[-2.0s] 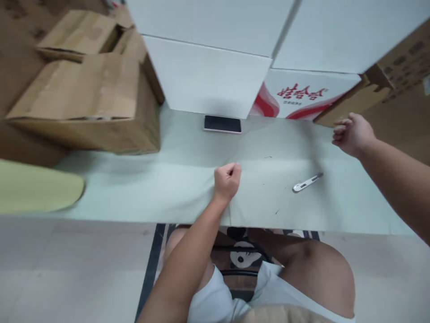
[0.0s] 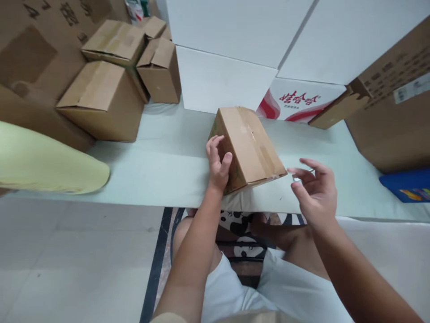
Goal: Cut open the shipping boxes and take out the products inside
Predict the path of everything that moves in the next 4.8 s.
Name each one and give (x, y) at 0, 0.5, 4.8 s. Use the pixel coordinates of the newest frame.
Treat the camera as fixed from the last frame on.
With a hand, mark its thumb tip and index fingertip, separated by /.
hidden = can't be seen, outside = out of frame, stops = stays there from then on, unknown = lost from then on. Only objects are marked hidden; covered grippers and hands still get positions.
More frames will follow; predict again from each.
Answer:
wide taped cardboard box: (247, 150) (250, 145) (279, 157)
left hand: (229, 153)/(222, 138) (233, 156)/(225, 140) (271, 158)/(264, 151)
right hand: (288, 181)/(296, 165) (314, 176)/(311, 178) unknown

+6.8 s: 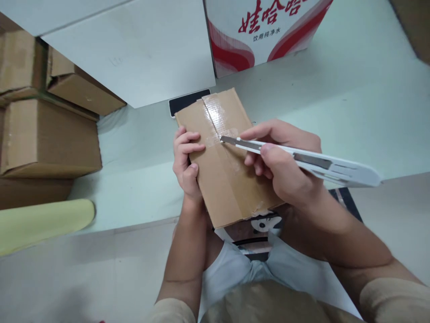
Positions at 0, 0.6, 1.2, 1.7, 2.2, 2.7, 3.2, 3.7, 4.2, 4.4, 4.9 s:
wide taped cardboard box: (225, 157) (225, 157) (224, 156) (224, 159) (230, 156) (229, 158) (228, 158) (228, 158) (238, 157) (236, 160) (233, 162)
white utility knife: (302, 161) (280, 170) (282, 176) (296, 176) (317, 169) (286, 167) (278, 170) (306, 173) (356, 143) (335, 139) (286, 150)
left hand: (197, 167)/(204, 151) (198, 164)/(204, 151) (197, 165)/(204, 151) (200, 164)/(202, 148) (238, 192)/(247, 178) (239, 185)/(241, 186) (235, 180)/(235, 192) (230, 178)/(237, 188) (227, 177)/(234, 176) (229, 173)/(235, 178) (232, 176)/(238, 176)
right hand: (254, 145)/(236, 143) (243, 152)/(230, 144) (244, 158)/(231, 152) (253, 162)/(238, 157) (261, 153)/(243, 149) (246, 152)/(233, 146) (242, 154)/(231, 148) (253, 156)/(240, 156) (306, 118)/(300, 107) (309, 120)/(300, 110) (280, 163)/(280, 147)

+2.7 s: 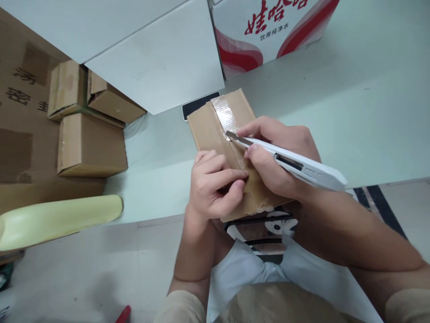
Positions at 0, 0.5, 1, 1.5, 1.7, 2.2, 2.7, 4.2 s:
wide taped cardboard box: (235, 154) (236, 154) (235, 155) (244, 152) (242, 152) (241, 148) (245, 143) (247, 149)
white utility knife: (288, 161) (280, 164) (308, 166) (353, 134) (341, 132) (297, 147) (304, 169) (304, 169)
left hand: (244, 180)/(248, 182) (241, 175)/(242, 187) (236, 173)/(243, 183) (232, 172)/(240, 171) (235, 168)/(241, 174) (238, 172)/(245, 172) (252, 181)/(264, 158) (260, 192)/(255, 198)
right hand: (249, 148)/(238, 143) (247, 151)/(237, 146) (257, 152)/(245, 152) (305, 112)/(299, 102) (313, 113)/(305, 104) (292, 160)/(291, 144) (294, 201)/(301, 153) (336, 140)/(357, 148)

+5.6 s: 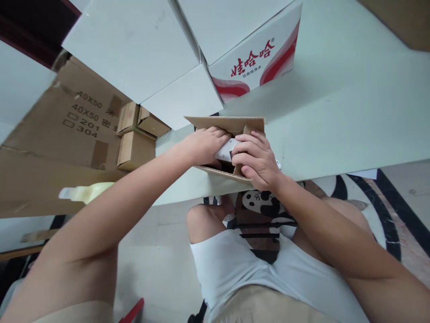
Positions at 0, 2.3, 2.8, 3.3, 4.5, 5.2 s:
wide taped cardboard box: (227, 151) (227, 145) (227, 145) (227, 145) (222, 141) (222, 152)
white Super Meal product box: (228, 150) (216, 69) outside (267, 64) stops
right hand: (241, 166)/(230, 166) (216, 52)/(218, 66) (365, 11)/outside (357, 105)/(372, 107) (311, 76)/(307, 79) (249, 154)/(253, 166)

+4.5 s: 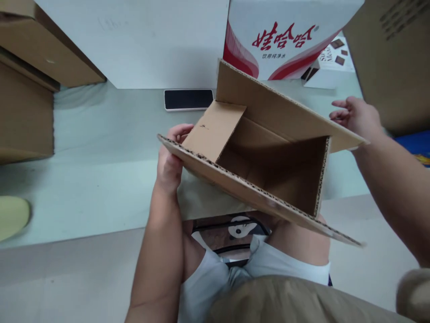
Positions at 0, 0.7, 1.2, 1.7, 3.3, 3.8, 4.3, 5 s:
wide taped cardboard box: (259, 157) (258, 178) (337, 139) outside (373, 20) (373, 20) hidden hidden
narrow taped cardboard box: (24, 112) (24, 112) (24, 112) (24, 112) (24, 112) (24, 112) outside (25, 128)
left hand: (170, 158)/(193, 128) (175, 201)/(192, 152) (184, 186)/(202, 160) (194, 168)/(205, 155) (216, 158)/(216, 153) (180, 175)/(185, 165) unknown
right hand: (340, 104)/(331, 104) (313, 194)/(316, 215) unknown

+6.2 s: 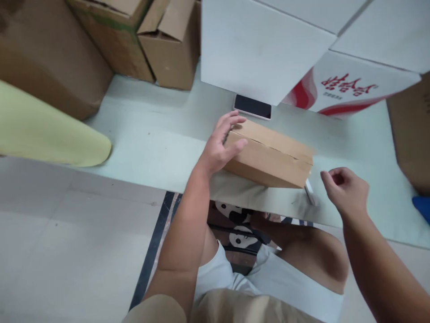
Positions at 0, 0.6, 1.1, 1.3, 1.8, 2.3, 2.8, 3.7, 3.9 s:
narrow taped cardboard box: (267, 156) (264, 166) (284, 174) (281, 174) (281, 174) (277, 173) (275, 170) (270, 164) (271, 164)
white utility knife: (310, 190) (330, 182) outside (415, 201) (392, 208) (403, 195) (421, 202) hidden hidden
left hand: (243, 136)/(242, 120) (269, 156)/(266, 125) (297, 169)/(294, 149) (296, 167)/(291, 147) (297, 167)/(287, 151) (296, 168)/(287, 150) (296, 168)/(288, 150) (296, 157)/(281, 167) (289, 164)/(291, 172)
right hand: (317, 174)/(321, 173) (324, 183)/(329, 179) outside/(416, 165) (373, 194)/(358, 192) (345, 189)/(334, 189) (357, 175)/(346, 182) (377, 176)/(357, 185) (323, 177)/(323, 170) (316, 179)/(316, 173)

